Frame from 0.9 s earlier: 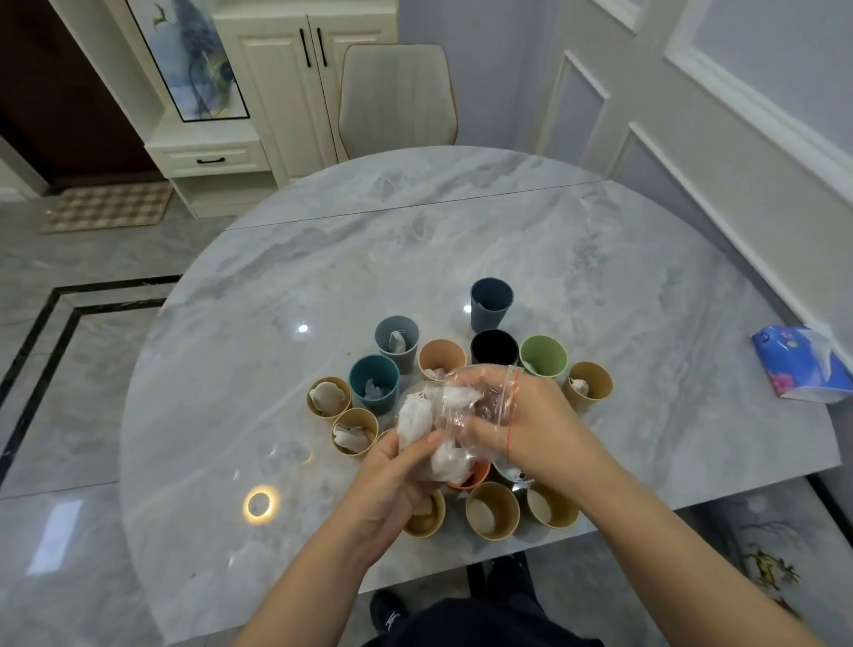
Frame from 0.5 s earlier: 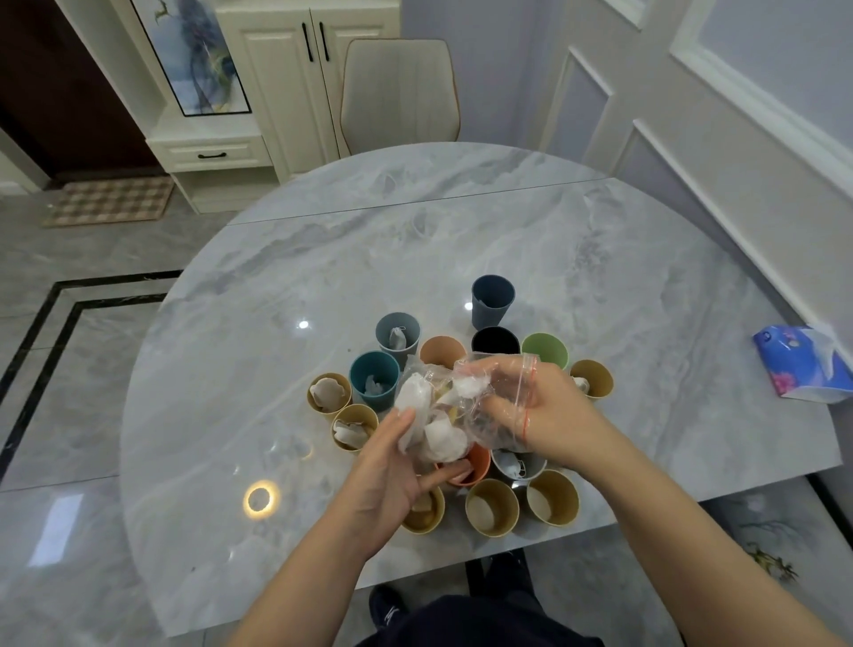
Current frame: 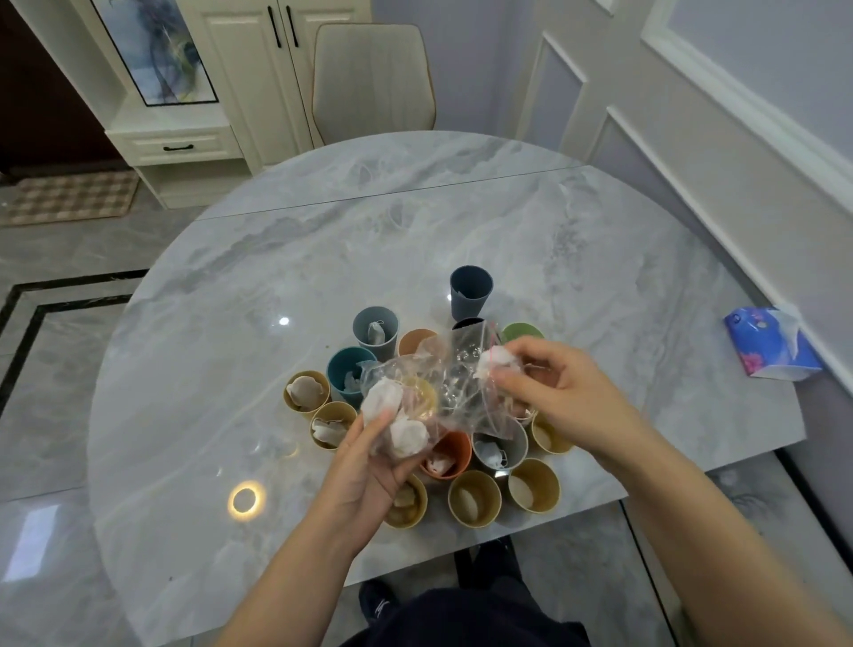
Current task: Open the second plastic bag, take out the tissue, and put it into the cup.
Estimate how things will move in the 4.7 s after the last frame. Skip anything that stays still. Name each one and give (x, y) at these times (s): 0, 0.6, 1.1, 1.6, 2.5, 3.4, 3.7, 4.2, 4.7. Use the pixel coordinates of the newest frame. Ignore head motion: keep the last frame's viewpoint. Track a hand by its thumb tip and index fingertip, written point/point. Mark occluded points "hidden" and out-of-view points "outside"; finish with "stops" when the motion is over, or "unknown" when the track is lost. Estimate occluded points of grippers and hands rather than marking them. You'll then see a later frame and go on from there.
clear plastic zip bag: (437, 390) (428, 379) (431, 375) (439, 379) (450, 402) (432, 393) (406, 385) (418, 395) (394, 389)
white crumpled tissue: (498, 362) (556, 423) (556, 427) (547, 434) stops
white crumpled tissue: (408, 436) (394, 433) (397, 429) (408, 425) (446, 412) (516, 384) (545, 463) (540, 479) (536, 480)
white crumpled tissue: (381, 400) (371, 403) (374, 399) (380, 396) (402, 392) (373, 408) (346, 409) (355, 412) (344, 411)
left hand: (396, 409)/(399, 391) (384, 410)/(399, 399) (387, 407)/(401, 397) (394, 403)/(402, 395) (433, 423)/(411, 388) (406, 428)/(398, 403) (380, 425)/(374, 401) (362, 419)/(375, 402) (337, 422)/(356, 402)
right hand: (491, 373)/(482, 364) (557, 417)/(564, 418) (562, 419)/(561, 414) (549, 359)/(551, 354) (448, 425)/(444, 373) (566, 386)/(535, 382) (553, 467)/(551, 466) (540, 485)/(533, 481) (535, 484)/(529, 480)

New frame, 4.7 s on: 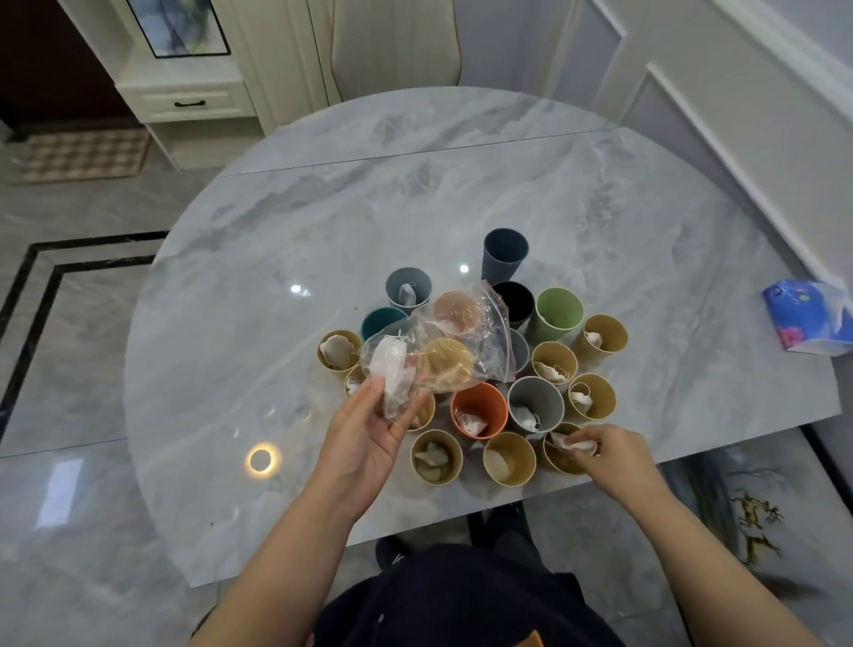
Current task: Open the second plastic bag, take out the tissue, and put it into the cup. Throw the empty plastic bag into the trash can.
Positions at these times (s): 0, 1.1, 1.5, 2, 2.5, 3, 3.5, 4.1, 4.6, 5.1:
clear plastic zip bag: (440, 347) (429, 370) (428, 389) (436, 409) (395, 403) (384, 403) (402, 410) (315, 602) outside outside
white crumpled tissue: (389, 367) (393, 386) (401, 398) (435, 422) (524, 450) (506, 452) hidden hidden hidden hidden
left hand: (384, 377)/(400, 359) (380, 392)/(395, 373) (391, 396)/(393, 374) (410, 411)/(414, 397) (364, 428)/(359, 417) (356, 436)/(347, 432) (405, 461)/(398, 454) outside outside outside
right hand: (570, 448)/(563, 444) (507, 340)/(499, 326) (476, 373)/(480, 361) (459, 404)/(449, 391) (541, 445)/(529, 441) (526, 446)/(517, 443) (425, 483)/(422, 439) (341, 562)/(322, 554) outside outside

